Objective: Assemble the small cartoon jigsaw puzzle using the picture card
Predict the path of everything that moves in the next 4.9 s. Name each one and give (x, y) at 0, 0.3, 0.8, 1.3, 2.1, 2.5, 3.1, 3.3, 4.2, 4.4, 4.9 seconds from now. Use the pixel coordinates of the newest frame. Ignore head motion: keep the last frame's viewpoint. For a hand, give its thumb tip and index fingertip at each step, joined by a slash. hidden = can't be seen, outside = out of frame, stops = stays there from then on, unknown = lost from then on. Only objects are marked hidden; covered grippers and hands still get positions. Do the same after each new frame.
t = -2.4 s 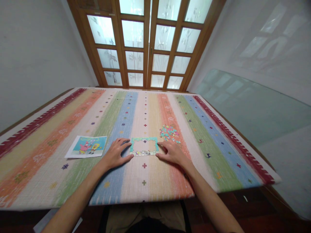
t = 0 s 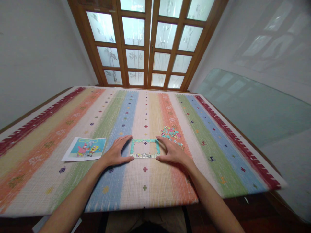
left hand: (132, 157)/(133, 137) (132, 157)/(133, 138) (132, 157)/(133, 137) (129, 152)/(131, 136) (129, 150)/(130, 136) (131, 150)/(131, 137) (130, 154)/(131, 140) (130, 154)/(132, 140) (127, 148)/(130, 142) unknown
right hand: (159, 158)/(155, 137) (160, 158)/(157, 137) (160, 157)/(157, 137) (161, 154)/(157, 140) (160, 152)/(157, 140) (160, 153)/(157, 141) (159, 156)/(157, 141) (159, 156)/(156, 142) (163, 152)/(159, 150) (163, 152)/(159, 150) (168, 139)/(165, 140)

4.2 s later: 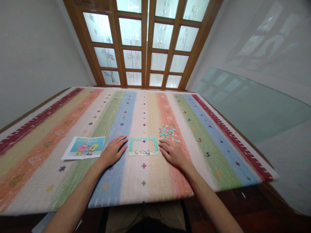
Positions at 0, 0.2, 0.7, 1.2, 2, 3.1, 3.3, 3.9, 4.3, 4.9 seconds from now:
right hand: (161, 149)/(157, 147) (161, 149)/(157, 148) (165, 137)/(163, 137) (161, 132)/(162, 134) (156, 130)/(157, 131) (175, 129)/(173, 129) (178, 134)/(176, 135) (174, 140)/(173, 140) stops

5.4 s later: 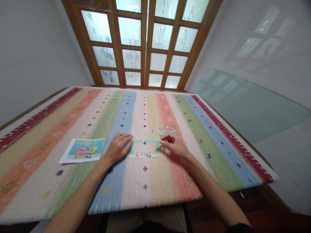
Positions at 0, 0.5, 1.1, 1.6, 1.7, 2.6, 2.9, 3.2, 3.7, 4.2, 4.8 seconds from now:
pale multicolored jigsaw piece: (160, 141) (145, 144) stops
left hand: (131, 142)/(134, 139) (144, 150)/(145, 145) (143, 147)/(143, 142) (141, 149)/(142, 146) (141, 149)/(143, 146) (142, 150)/(143, 148) (141, 151)/(144, 148) (142, 151)/(144, 149) (142, 152)/(144, 149) (143, 152)/(146, 147) (142, 150)/(145, 143)
right hand: (160, 142)/(161, 141) (145, 146)/(147, 145) (147, 145)/(146, 146) (147, 144)/(146, 145) (146, 144)/(146, 145) (146, 144)/(144, 144) (146, 144)/(144, 145) (146, 145)/(144, 145) (146, 146)/(145, 147) (157, 140)/(154, 141) (179, 136)/(177, 136)

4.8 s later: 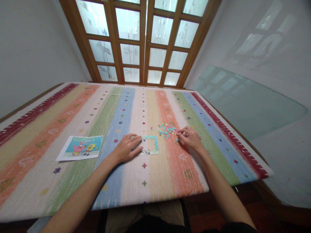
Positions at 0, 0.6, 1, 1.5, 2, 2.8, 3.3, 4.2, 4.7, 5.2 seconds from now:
dark patterned jigsaw piece: hidden hidden hidden hidden hidden (167, 140) (167, 140) (160, 144) (144, 147) (144, 147)
left hand: (141, 147)/(144, 140) (126, 138)/(128, 134) (124, 138)/(128, 134) (124, 139)/(128, 134) stops
right hand: (179, 134)/(177, 134) (178, 138)/(178, 139) (179, 139)/(178, 141) (171, 139)/(169, 137) (171, 139)/(167, 139) (170, 141)/(169, 141) (169, 141)/(167, 140) (162, 143)/(162, 145) (146, 146)/(146, 149) (146, 147)/(146, 149)

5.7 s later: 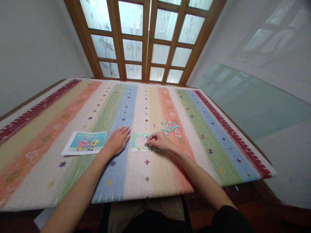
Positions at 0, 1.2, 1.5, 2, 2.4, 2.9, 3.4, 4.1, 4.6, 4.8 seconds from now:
left hand: (130, 136)/(131, 131) (130, 136)/(131, 131) (130, 136)/(131, 131) (130, 136)/(131, 131) (130, 136)/(131, 131) (130, 136)/(131, 131) (140, 154)/(143, 150) (148, 162)/(151, 156) stops

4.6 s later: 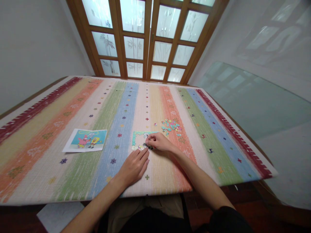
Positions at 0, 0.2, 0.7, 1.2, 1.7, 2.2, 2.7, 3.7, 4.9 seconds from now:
left hand: (148, 161)/(152, 153) (148, 161)/(152, 153) (148, 160)/(152, 152) (148, 160)/(150, 154) (145, 152)/(145, 152) (143, 140)/(144, 142) (146, 138)/(148, 141) (143, 140)/(146, 139) (144, 143)/(144, 145)

